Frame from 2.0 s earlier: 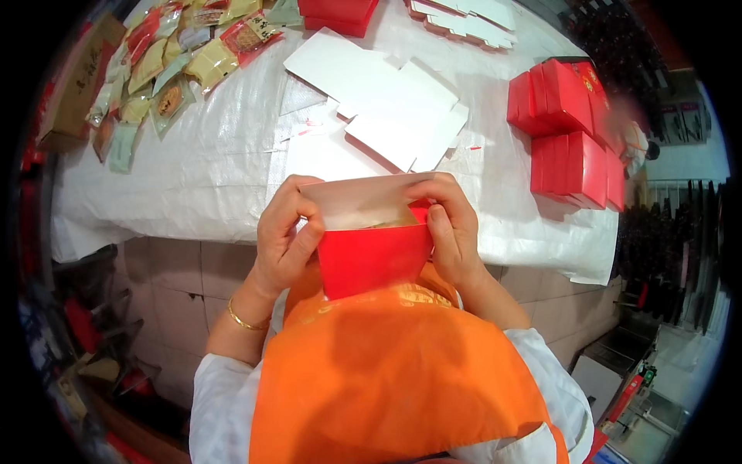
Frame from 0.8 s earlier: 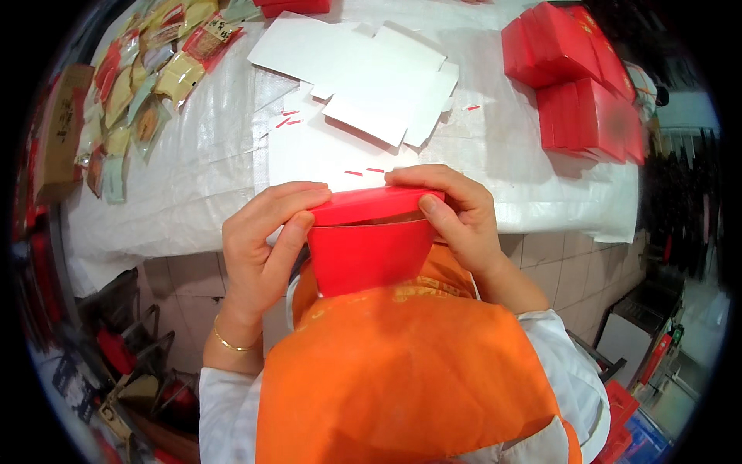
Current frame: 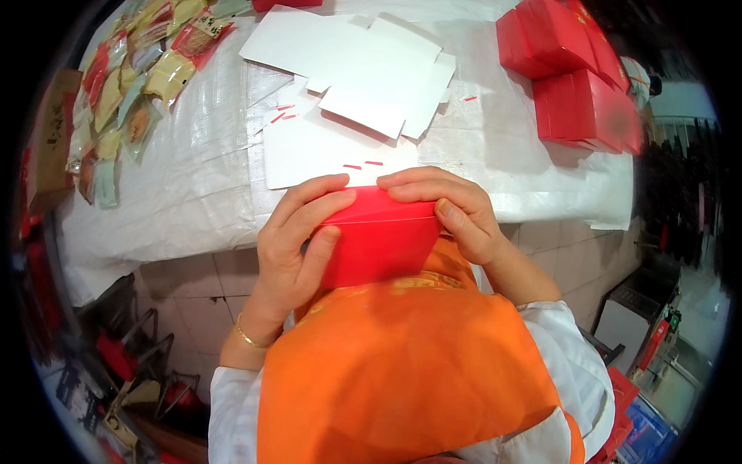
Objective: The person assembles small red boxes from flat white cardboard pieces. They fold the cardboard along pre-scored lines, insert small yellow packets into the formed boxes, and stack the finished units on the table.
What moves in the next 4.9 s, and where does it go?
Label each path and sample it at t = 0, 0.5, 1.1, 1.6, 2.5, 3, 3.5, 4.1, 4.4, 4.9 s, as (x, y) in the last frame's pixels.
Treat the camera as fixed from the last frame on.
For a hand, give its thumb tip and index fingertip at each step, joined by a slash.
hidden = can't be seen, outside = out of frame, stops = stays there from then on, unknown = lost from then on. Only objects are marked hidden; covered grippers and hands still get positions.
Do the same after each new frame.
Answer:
red cardboard box: (377, 235) (372, 226) (453, 127) (574, 45) (576, 25) stops
red folding box with white interior: (354, 70) (354, 70) (354, 70) (354, 70) (346, 60) (315, 78) (315, 79) (312, 80) (305, 129) (340, 149)
left hand: (332, 223)/(350, 196) (329, 209)/(330, 181) (443, 111)/(417, 73) (463, 120)/(442, 72) (302, 161)/(297, 139) (296, 138)/(304, 124) (293, 140)/(305, 126) (290, 147)/(254, 86) (283, 168)/(278, 131) (336, 203)/(331, 168)
right hand: (439, 205)/(394, 198) (414, 206)/(395, 169) (481, 153)/(497, 122) (609, 66)/(598, 59) (363, 132)/(370, 123) (311, 162)/(330, 153) (314, 161)/(332, 152) (322, 154)/(337, 149) (371, 131)/(363, 125) (450, 136)/(419, 133)

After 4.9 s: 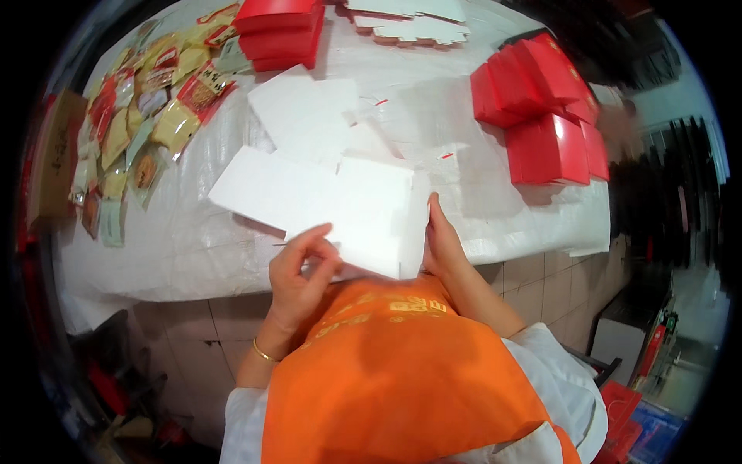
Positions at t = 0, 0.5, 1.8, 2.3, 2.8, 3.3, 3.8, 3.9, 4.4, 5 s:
red folding box with white interior: (334, 209) (324, 202) (339, 181) (373, 196) (401, 227) (363, 249) (356, 252) (359, 255) (356, 250) (356, 258)
left hand: (333, 258)/(328, 228) (287, 228)/(279, 200) (352, 277)/(348, 264) (260, 239)/(204, 201) (375, 265)/(411, 236) (343, 276)/(340, 252) (354, 275)/(356, 263) (357, 280)/(360, 268) (342, 259)/(339, 243) (345, 257)/(335, 232)
right hand: (429, 193)/(403, 190) (417, 237)/(404, 228) (431, 165)/(428, 166) (475, 140)/(463, 139) (406, 165)/(404, 170) (400, 257)/(394, 235) (394, 257)/(392, 256) (387, 200)/(380, 192) (356, 191)/(358, 186) (371, 206)/(356, 204)

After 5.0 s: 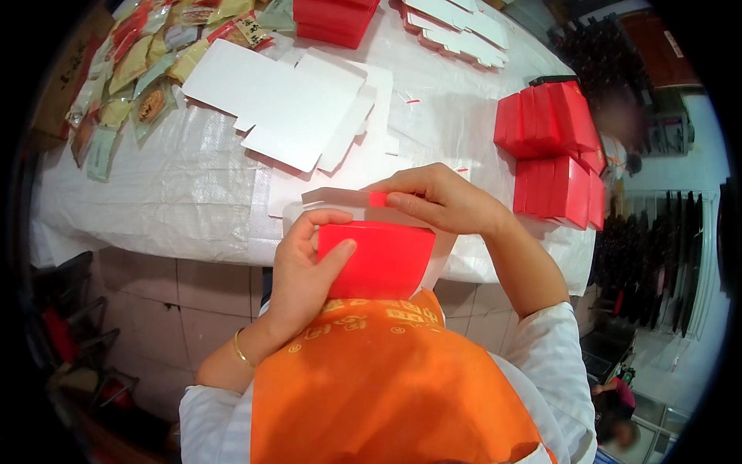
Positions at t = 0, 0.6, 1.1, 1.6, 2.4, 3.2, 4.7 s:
red folding box with white interior: (373, 248) (370, 258) (371, 258) (372, 261) (370, 263) (365, 261) (368, 248)
left hand: (351, 245)/(347, 217) (351, 259)/(341, 230) (352, 261)/(342, 232) (353, 263)/(343, 234) (353, 260)/(354, 241) (334, 240)/(354, 242) (330, 208)/(355, 222)
right hand: (391, 199)/(373, 193) (394, 224)/(370, 214) (395, 223)/(370, 214) (396, 226)/(372, 218) (394, 239)/(365, 224) (395, 251)/(367, 220) (410, 241)/(370, 209)

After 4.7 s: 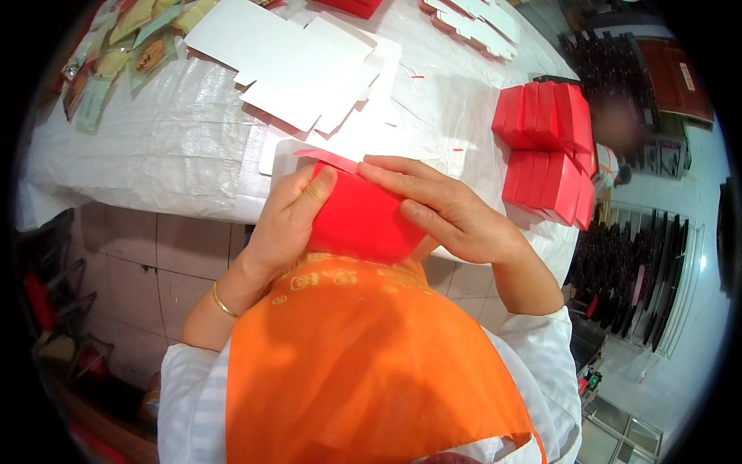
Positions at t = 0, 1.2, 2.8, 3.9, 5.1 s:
red folding box with white interior: (362, 212) (357, 165) (363, 227) (374, 242) (311, 99)
left hand: (327, 167)/(350, 185) (319, 131)/(318, 89) (303, 150)/(320, 164) (315, 180)/(339, 176) (332, 168)/(290, 115)
right hand: (406, 208)/(369, 172) (404, 148)/(429, 96) (424, 168)/(412, 147) (439, 188)/(403, 178) (363, 119)/(348, 99)

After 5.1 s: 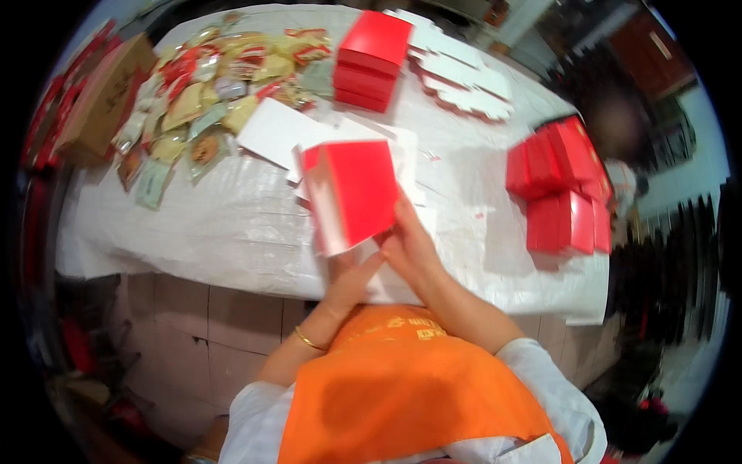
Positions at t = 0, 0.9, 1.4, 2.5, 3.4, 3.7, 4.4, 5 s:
red folding box with white interior: (351, 193) (232, 246) (266, 227) (377, 264) (429, 296) (425, 293) (428, 301) (425, 302)
flat white cardboard blank: (284, 137) (371, 186) (385, 183) stops
red and clear snack packet: (282, 93) (282, 93) (280, 99) (372, 236) hidden hidden hidden hidden
left hand: (376, 248)/(337, 207) (229, 273)/(217, 264) (265, 255)/(242, 238) (360, 285)/(346, 252) (386, 299)/(383, 243) (387, 292)/(385, 259) (394, 302)/(406, 282) (391, 300)/(396, 286)
right hand: (395, 204)/(381, 189) (296, 177)/(282, 161) (278, 106)/(298, 79) (419, 231)/(424, 209) (472, 276)/(456, 265) (466, 270)/(455, 250) (467, 277)/(459, 283) (469, 281)/(458, 283)

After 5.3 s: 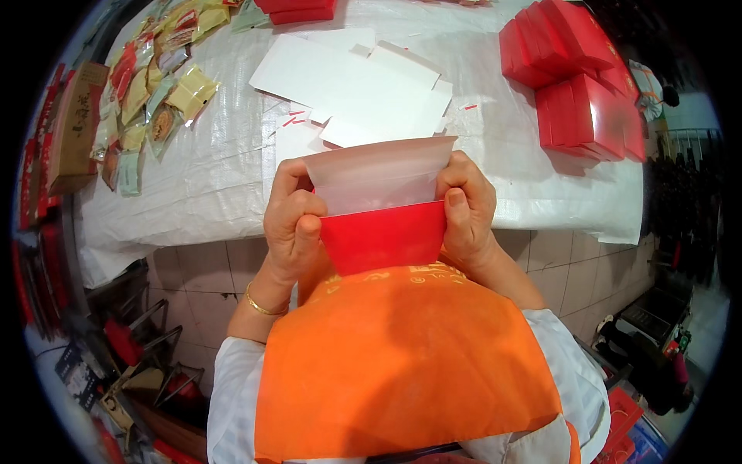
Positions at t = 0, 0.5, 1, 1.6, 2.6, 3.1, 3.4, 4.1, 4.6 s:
red folding box with white interior: (383, 225) (381, 228) (378, 220) (381, 223) (387, 224) (386, 212) (394, 208) (605, 111) (620, 107)
left hand: (313, 229)/(326, 217) (296, 210)/(320, 211) (306, 181)/(322, 159) (315, 198)/(332, 179) (342, 214)/(361, 195) (358, 196)/(351, 168) (365, 202)/(335, 145) (422, 140)/(402, 77) (300, 148)/(298, 130)
right hand: (444, 189)/(440, 194) (443, 187)/(445, 195) (435, 173)/(429, 147) (440, 180)/(425, 165) (445, 209)/(420, 192) (416, 196)/(419, 151) (427, 198)/(442, 154) (628, 114)/(622, 104) (471, 101)/(467, 83)

